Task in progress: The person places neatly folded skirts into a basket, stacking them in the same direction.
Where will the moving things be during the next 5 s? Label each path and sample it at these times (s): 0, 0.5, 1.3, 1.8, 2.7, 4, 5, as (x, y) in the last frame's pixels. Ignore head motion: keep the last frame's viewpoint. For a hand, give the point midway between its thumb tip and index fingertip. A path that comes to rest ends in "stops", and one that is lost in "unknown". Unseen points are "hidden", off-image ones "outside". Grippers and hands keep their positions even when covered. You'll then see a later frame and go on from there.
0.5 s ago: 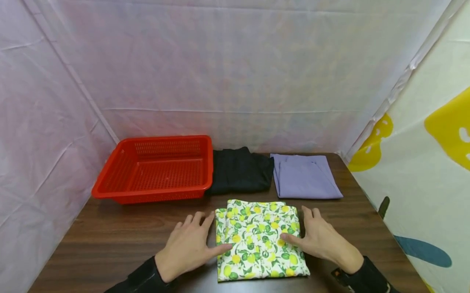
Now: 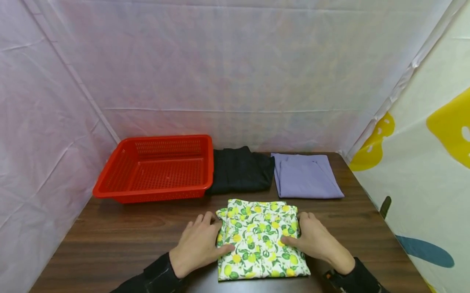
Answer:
folded lemon-print skirt: (261, 239) (255, 230) (251, 226) (251, 223) (253, 222) (249, 201) (230, 184)
left hand: (228, 237) (228, 227) (225, 216) (226, 222) (232, 217) (219, 200) (202, 182)
right hand: (287, 227) (279, 220) (274, 223) (274, 218) (273, 206) (269, 190) (254, 174)

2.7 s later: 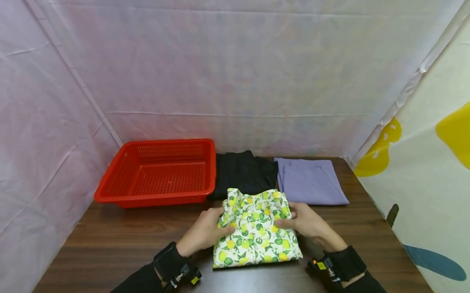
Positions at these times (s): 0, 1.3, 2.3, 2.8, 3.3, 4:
folded lemon-print skirt: (256, 228) (252, 207) (232, 190) (223, 184) (213, 178) (201, 171)
left hand: (234, 223) (221, 206) (204, 187) (196, 180) (187, 173) (175, 169)
right hand: (276, 212) (272, 196) (258, 179) (249, 172) (238, 166) (224, 160)

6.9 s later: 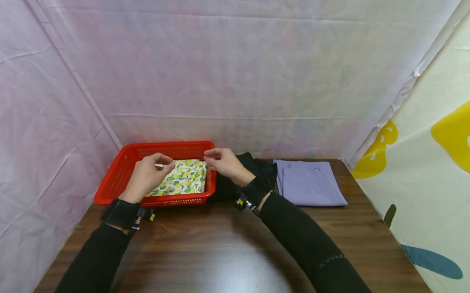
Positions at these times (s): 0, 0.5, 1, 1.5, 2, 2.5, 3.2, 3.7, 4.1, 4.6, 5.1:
folded black skirt: (243, 177) (243, 177) (243, 177) (243, 177) (244, 176) (244, 177) (245, 184) (246, 194) (246, 205) (245, 216) (247, 224)
left hand: (173, 165) (192, 169) (213, 174) (231, 179) (247, 189) (242, 194) (242, 203) (240, 213) (238, 224) (238, 239) (239, 246)
right hand: (204, 157) (220, 158) (238, 164) (248, 169) (249, 177) (249, 182) (251, 190) (253, 200) (255, 211) (257, 224) (258, 233)

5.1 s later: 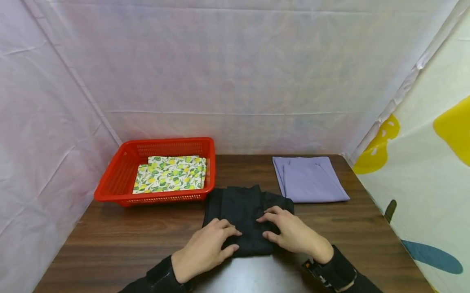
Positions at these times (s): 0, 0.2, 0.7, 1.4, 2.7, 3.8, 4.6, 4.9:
folded black skirt: (246, 221) (247, 221) (247, 221) (245, 222) (246, 227) (253, 216) (252, 201) (247, 191)
left hand: (238, 242) (235, 235) (216, 216) (214, 214) (220, 217) (228, 206) (225, 189) (219, 181)
right hand: (257, 229) (259, 222) (277, 205) (271, 206) (258, 215) (267, 203) (267, 188) (263, 181)

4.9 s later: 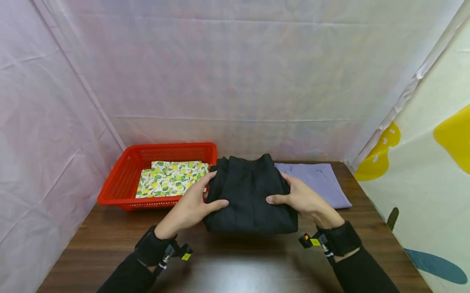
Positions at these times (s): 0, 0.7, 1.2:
folded black skirt: (249, 196) (225, 178) (209, 169)
left hand: (221, 186) (200, 170) (184, 162)
right hand: (265, 186) (241, 165) (225, 156)

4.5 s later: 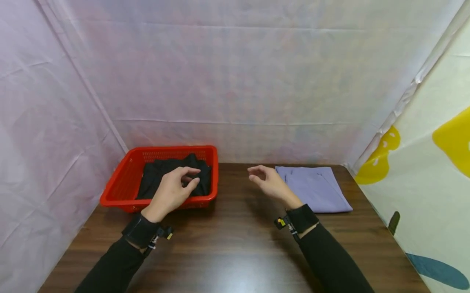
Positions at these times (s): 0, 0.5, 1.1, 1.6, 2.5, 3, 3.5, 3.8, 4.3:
folded lavender skirt: (312, 189) (312, 189) (312, 189) (309, 189) (278, 201) (278, 203) (277, 203) (270, 206) (261, 211)
left hand: (197, 176) (213, 185) (236, 192) (251, 206) (254, 219) (253, 221) (252, 220) (246, 213) (237, 211)
right hand: (247, 173) (275, 181) (285, 189) (282, 193) (259, 202) (281, 191) (292, 194) (285, 196) (275, 199)

